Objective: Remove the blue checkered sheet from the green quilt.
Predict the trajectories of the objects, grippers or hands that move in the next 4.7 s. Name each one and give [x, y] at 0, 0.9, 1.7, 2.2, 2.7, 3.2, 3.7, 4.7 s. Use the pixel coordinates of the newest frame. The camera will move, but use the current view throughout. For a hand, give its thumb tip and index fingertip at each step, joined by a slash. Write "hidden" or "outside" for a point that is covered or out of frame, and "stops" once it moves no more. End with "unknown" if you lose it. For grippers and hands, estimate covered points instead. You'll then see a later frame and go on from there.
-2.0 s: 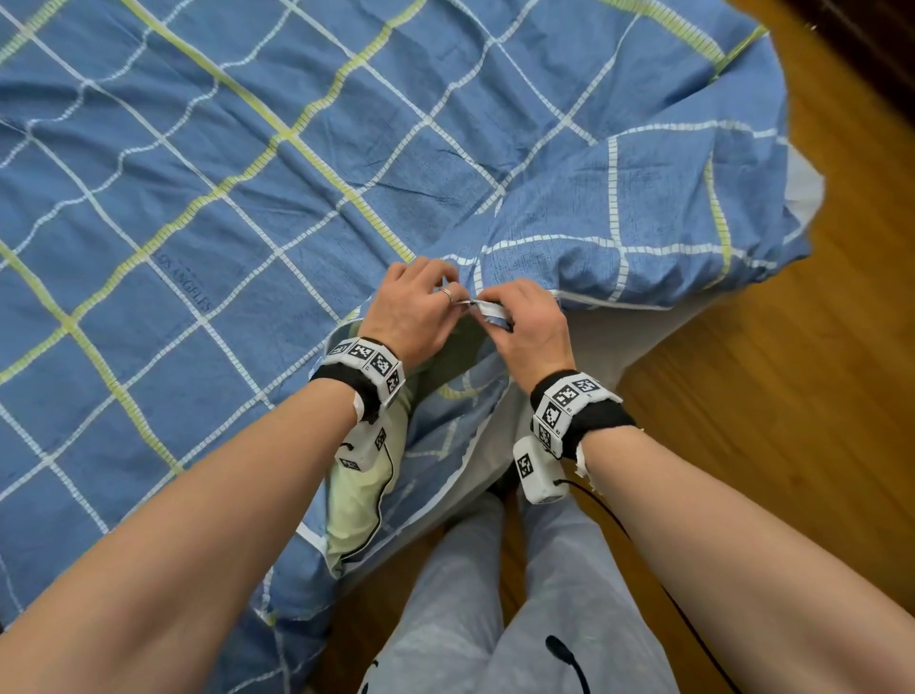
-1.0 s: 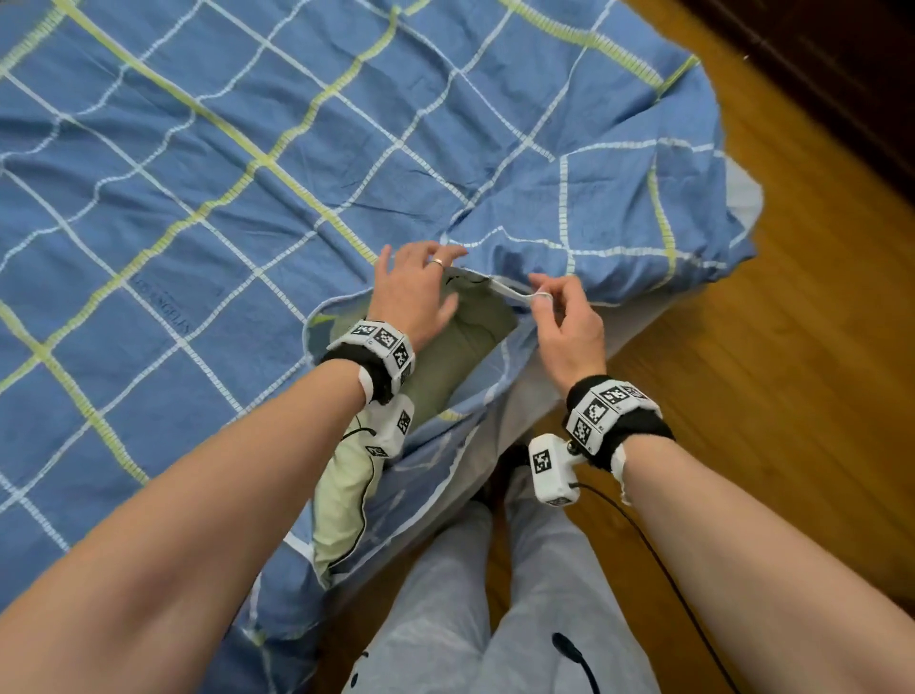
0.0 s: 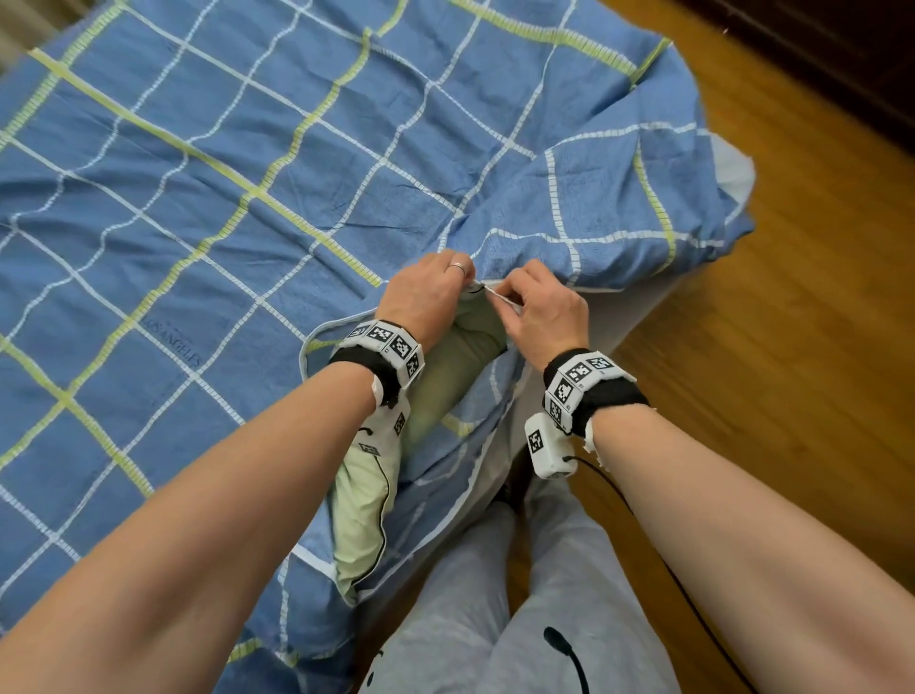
blue checkered duvet cover: [307, 243] [293, 256] [296, 241] [313, 226] [352, 196] [347, 173] [378, 168] [428, 112]
left hand: [453, 285]/[462, 280] [464, 290]/[466, 292] [438, 270]/[439, 273] [413, 240]/[415, 244] [507, 271]/[496, 268] [448, 182]/[436, 191] [518, 260]/[538, 223] [561, 169]/[557, 171]
right hand: [490, 293]/[506, 301] [474, 292]/[483, 289] [534, 270]/[544, 259] [558, 297]/[580, 258] [528, 278]/[546, 291] [673, 336]/[671, 356] [600, 299]/[616, 292] [608, 209]/[619, 243]

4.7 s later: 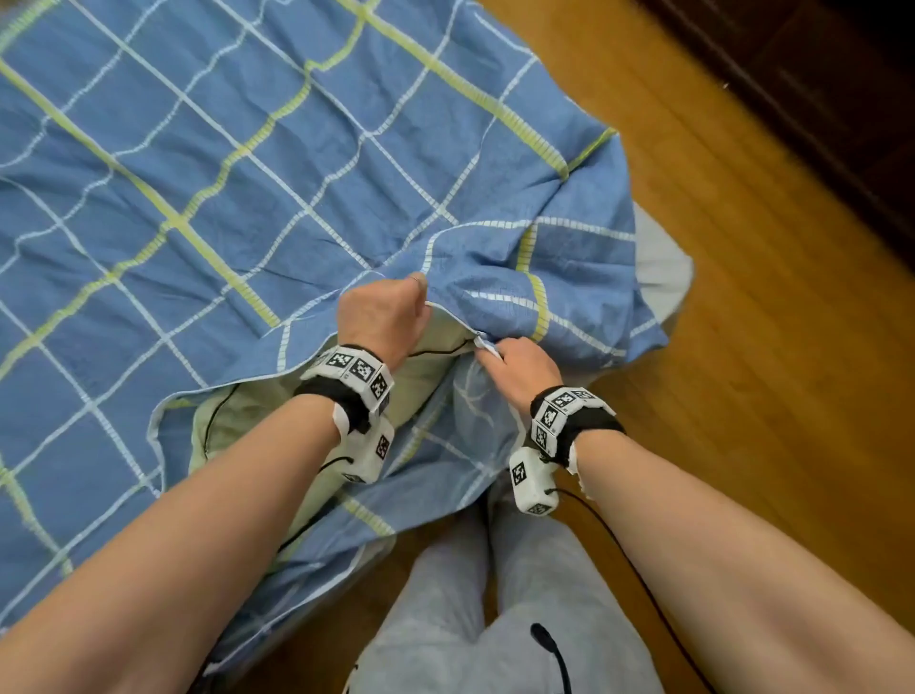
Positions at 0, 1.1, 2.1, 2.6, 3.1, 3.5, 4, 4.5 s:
blue checkered duvet cover: [272, 236] [104, 240] outside [33, 211] [150, 147] [48, 152] outside outside
light green quilt: [272, 415] [264, 501] [209, 478] [250, 421] [290, 401] [257, 382] [90, 330] [131, 387]
left hand: [419, 306]/[410, 312] [354, 274]/[372, 274] [411, 237]/[432, 275] [395, 185]/[402, 178] [393, 183]/[398, 182] [408, 179]/[384, 193] [213, 208]/[230, 222] [295, 287]/[300, 313]
right hand: [479, 341]/[492, 373] [542, 226]/[537, 204] [450, 251]/[447, 255] [499, 200]/[519, 188] [479, 210]/[509, 199] [439, 199]/[455, 149] [436, 213]/[438, 181] [341, 257]/[372, 252]

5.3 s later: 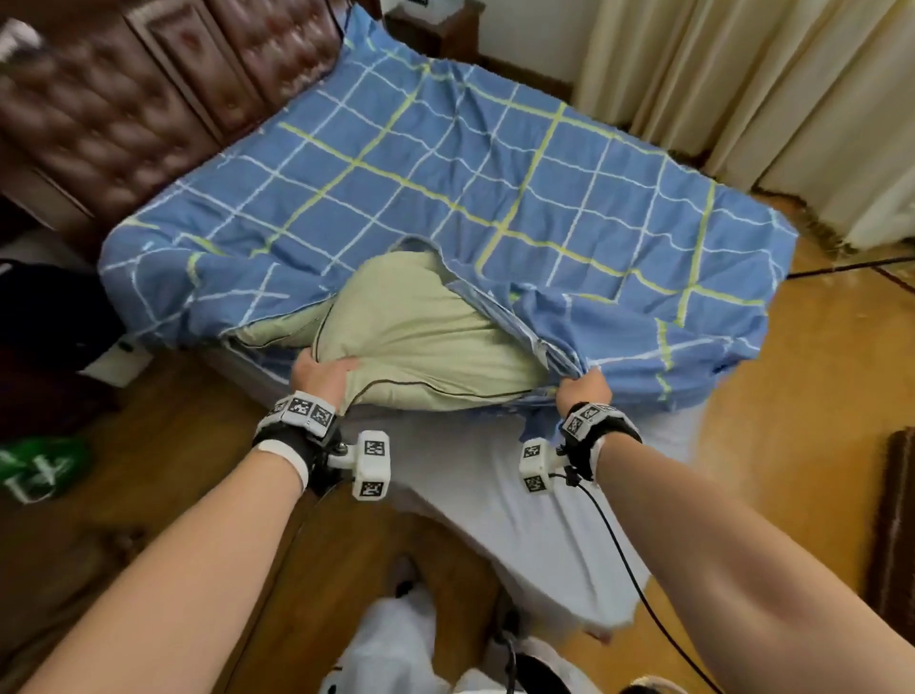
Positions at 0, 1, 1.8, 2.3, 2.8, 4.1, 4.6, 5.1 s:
blue checkered duvet cover: [465, 215] [510, 277] [554, 262] [524, 265] [583, 265] [646, 234] [667, 220] [704, 228]
light green quilt: [407, 329] [406, 471] [460, 409] [426, 412] [486, 437] [579, 373] [591, 396] [622, 400]
left hand: [364, 357]/[333, 350] [501, 507]/[450, 461] [513, 427]/[513, 430] [444, 470]/[441, 475] [482, 518]/[485, 526] [633, 400]/[622, 387] [619, 493]/[603, 470] [653, 454]/[625, 437]
right hand: [572, 385]/[581, 383] [554, 435]/[569, 448] [574, 422]/[583, 449] [638, 395]/[647, 407] [630, 421]/[627, 448] [652, 363]/[647, 386] [743, 342]/[724, 343] [792, 277]/[761, 286]

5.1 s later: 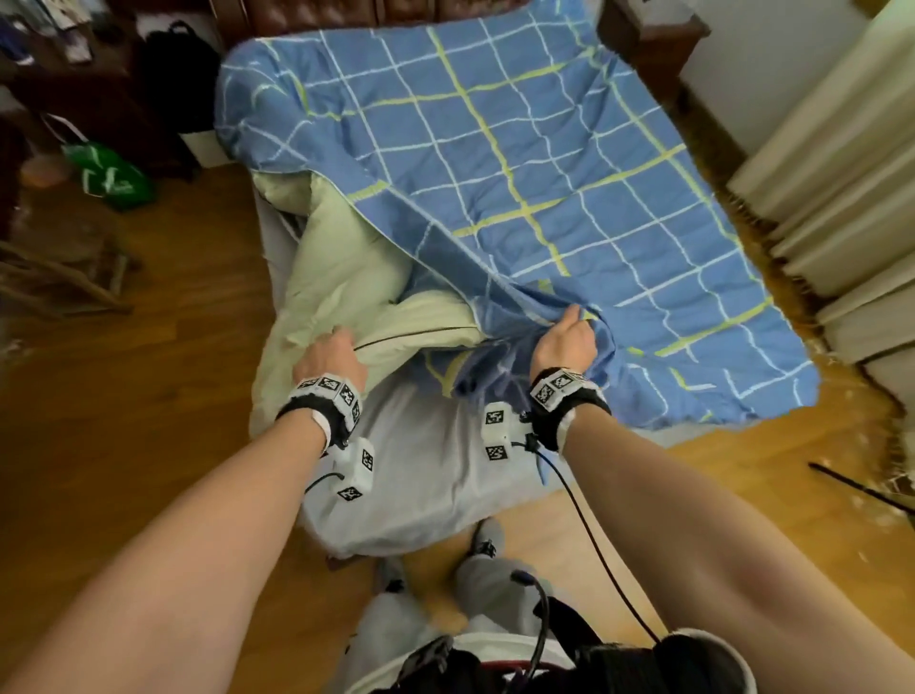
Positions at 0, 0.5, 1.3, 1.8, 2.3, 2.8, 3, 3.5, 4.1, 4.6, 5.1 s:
blue checkered duvet cover: [529, 215] [589, 207] [577, 253] [546, 276] [561, 253] [588, 249] [590, 250] [572, 238] [523, 225] [514, 191] [395, 186]
light green quilt: [343, 293] [406, 285] [382, 312] [371, 328] [365, 330] [412, 328] [415, 327] [386, 309] [341, 287] [337, 294] [205, 309]
left hand: [353, 365]/[351, 342] [473, 329]/[477, 328] [419, 383]/[429, 369] [402, 404]/[433, 380] [397, 401]/[396, 387] [493, 398]/[475, 387] [515, 369]/[505, 378] [462, 358]/[481, 336] [415, 337]/[426, 335] [275, 317]/[290, 322] [140, 327]/[136, 336]
right hand: [579, 309]/[569, 315] [586, 281]/[570, 298] [483, 422]/[492, 416] [500, 437]/[515, 439] [646, 388]/[653, 398] [742, 370]/[748, 370] [713, 359]/[719, 375] [479, 363]/[492, 360] [501, 363]/[493, 367] [483, 329]/[490, 332] [356, 355]/[375, 355]

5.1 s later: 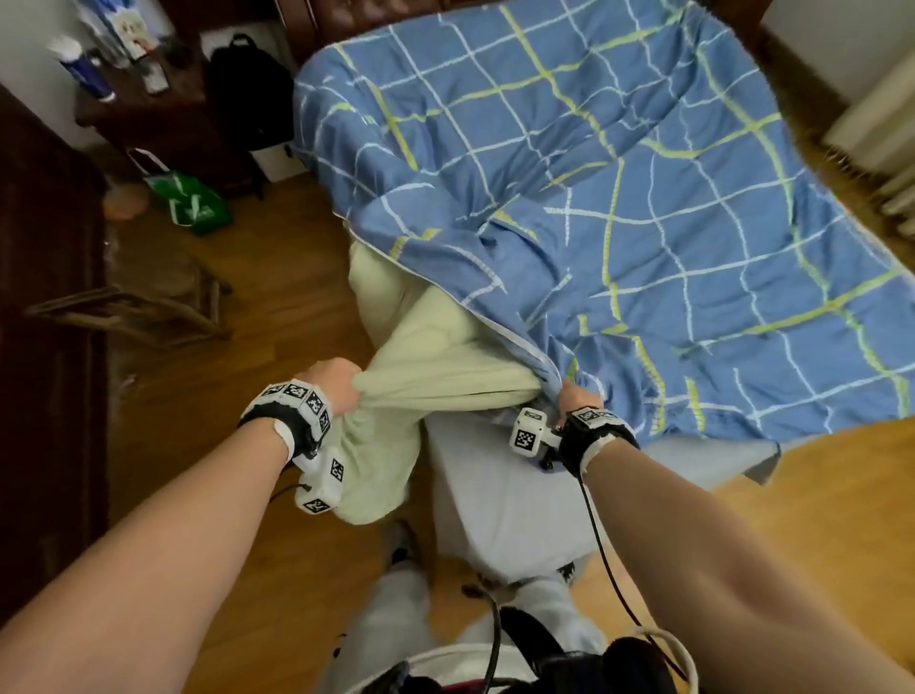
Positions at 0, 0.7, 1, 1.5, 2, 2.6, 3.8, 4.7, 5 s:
blue checkered duvet cover: [586, 208] [656, 233] [650, 218] [582, 215] [577, 215] [653, 237] [513, 192] [568, 200] [563, 212]
light green quilt: [415, 365] [481, 362] [487, 346] [425, 361] [397, 338] [469, 347] [372, 341] [445, 355] [426, 356]
left hand: [357, 390]/[355, 401] [590, 403]/[570, 395] [484, 375]/[494, 375] [374, 359]/[395, 349] [458, 383]/[458, 328] [581, 390]/[555, 382] [483, 380]/[495, 337] [422, 344]/[433, 334] [402, 350]/[413, 353]
right hand: [553, 394]/[565, 389] [627, 370]/[605, 395] [670, 403]/[682, 396] [559, 358]/[569, 388] [549, 351]/[548, 358] [617, 360]/[607, 383] [540, 332]/[547, 349] [613, 326]/[639, 362] [526, 354]/[550, 346]

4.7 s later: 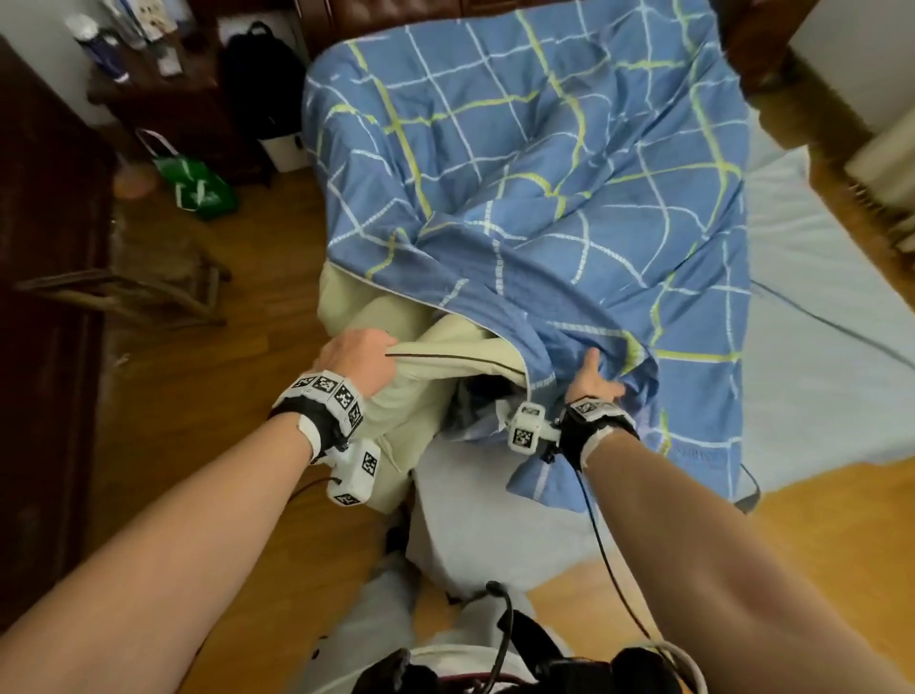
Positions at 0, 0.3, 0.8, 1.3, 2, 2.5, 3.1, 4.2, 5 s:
blue checkered duvet cover: [550, 222] [547, 232] [502, 196] [506, 207] [472, 184] [581, 163] [653, 204] [566, 182] [593, 168]
light green quilt: [407, 372] [388, 371] [350, 341] [357, 382] [323, 341] [405, 316] [492, 351] [458, 368] [490, 376]
left hand: [384, 359]/[399, 349] [365, 363]/[376, 367] [465, 346]/[507, 313] [332, 351]/[341, 357] [431, 368]/[448, 321] [629, 317]/[619, 317] [660, 377]/[646, 379] [476, 318]/[483, 327] [559, 299]/[561, 302]
right hand: [586, 355]/[612, 392] [498, 374]/[526, 367] [555, 347]/[550, 360] [483, 373]/[494, 372] [505, 338]/[506, 360] [682, 303]/[685, 307] [719, 361]/[696, 381] [545, 356]/[546, 372] [662, 371]/[676, 366]

